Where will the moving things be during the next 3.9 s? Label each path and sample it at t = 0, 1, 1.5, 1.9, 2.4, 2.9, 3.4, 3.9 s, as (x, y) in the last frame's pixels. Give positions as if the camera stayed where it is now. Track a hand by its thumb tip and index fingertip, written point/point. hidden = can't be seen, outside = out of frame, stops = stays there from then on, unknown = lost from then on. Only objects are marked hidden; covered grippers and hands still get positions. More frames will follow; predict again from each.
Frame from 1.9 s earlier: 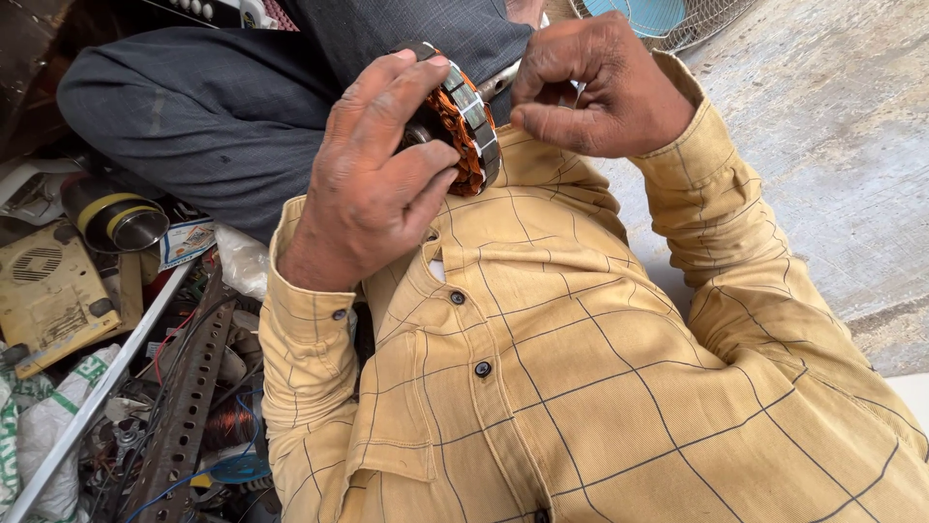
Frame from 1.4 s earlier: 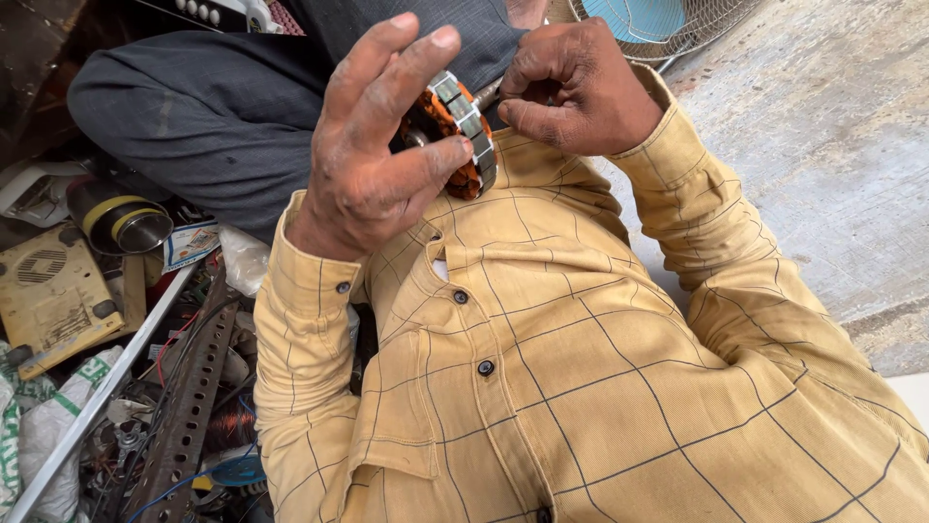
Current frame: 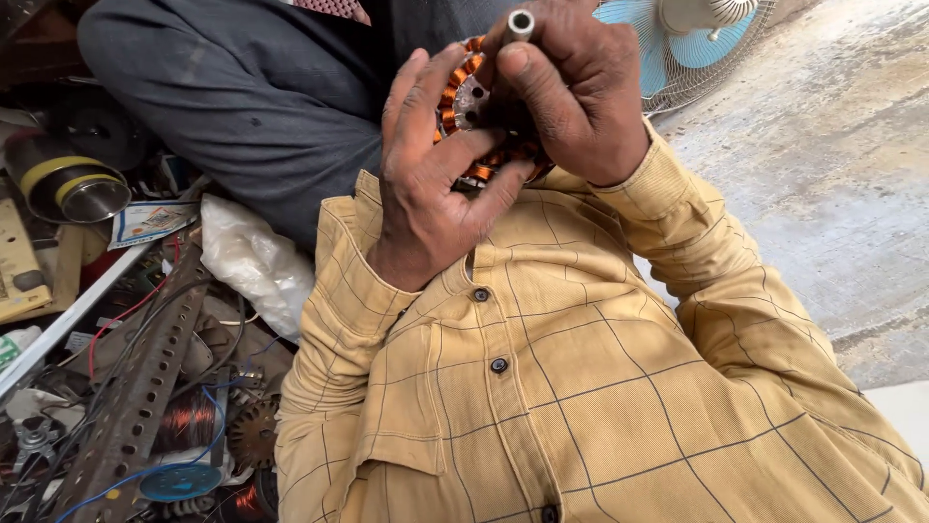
copper-wound fan stator with shaft: (488, 108) (407, 105) (402, 124) (427, 144) (429, 126) (422, 113) (421, 86) (421, 71)
left hand: (519, 168)/(492, 138) (279, 140)/(388, 61) (285, 186)/(387, 95) (257, 198)/(369, 92) (308, 169)/(426, 63) (345, 136)/(398, 22) (345, 92)/(400, 8) (355, 64)/outside
right hand: (510, 47)/(501, 71) (484, 143)/(462, 56) (476, 229)/(469, 208) (536, 194)/(531, 142) (490, 186)/(462, 167) (460, 156)/(442, 124) (472, 130)/(460, 104) (474, 116)/(463, 103)

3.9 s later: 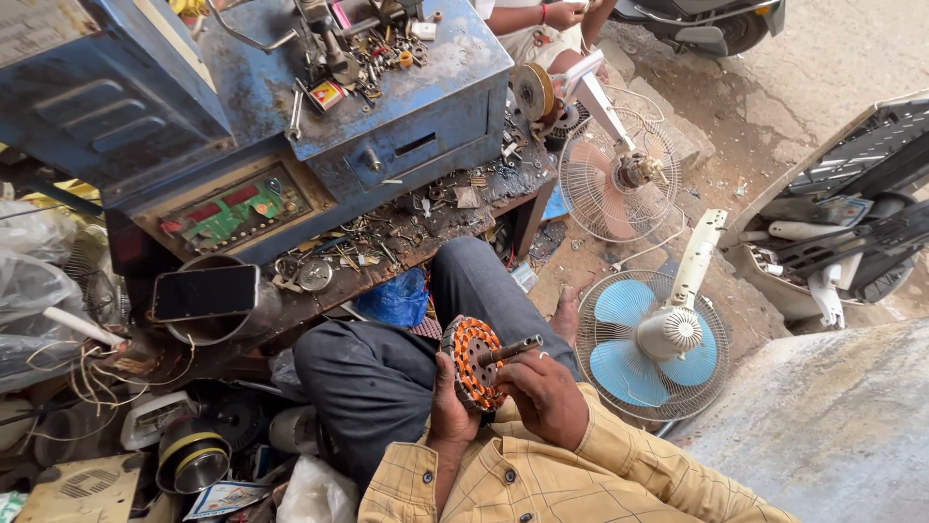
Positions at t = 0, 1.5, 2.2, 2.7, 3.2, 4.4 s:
copper-wound fan stator with shaft: (475, 362) (530, 398) (507, 331) (536, 337) (544, 319) (543, 320)
left hand: (436, 357)/(466, 327) (533, 409)/(525, 404) (453, 340)/(465, 310) (492, 347)/(475, 305) (537, 353)/(530, 335) (478, 342)/(477, 327)
right hand: (508, 388)/(501, 377) (527, 361)/(525, 365) (548, 305)/(528, 287) (607, 299)/(523, 283) (620, 318)/(561, 267) (618, 290)/(540, 269)

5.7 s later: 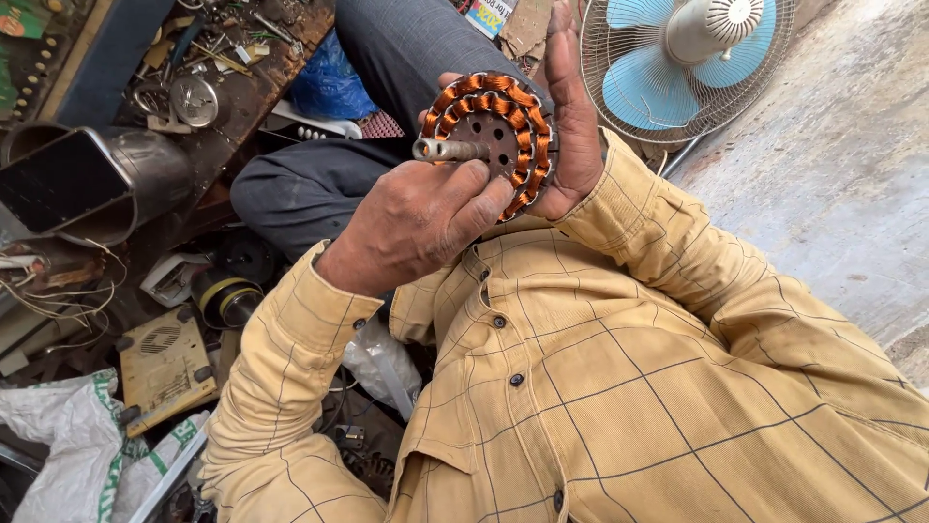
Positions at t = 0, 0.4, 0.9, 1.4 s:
copper-wound fan stator with shaft: (488, 145) (490, 139) (488, 125) (496, 109)
left hand: (480, 211)/(505, 179) (478, 222)/(474, 165) (427, 175)/(411, 141) (509, 138)/(506, 118)
right hand: (568, 36)/(455, 76) (573, 25)/(460, 82) (570, 27)/(495, 30) (564, 13)/(477, 57)

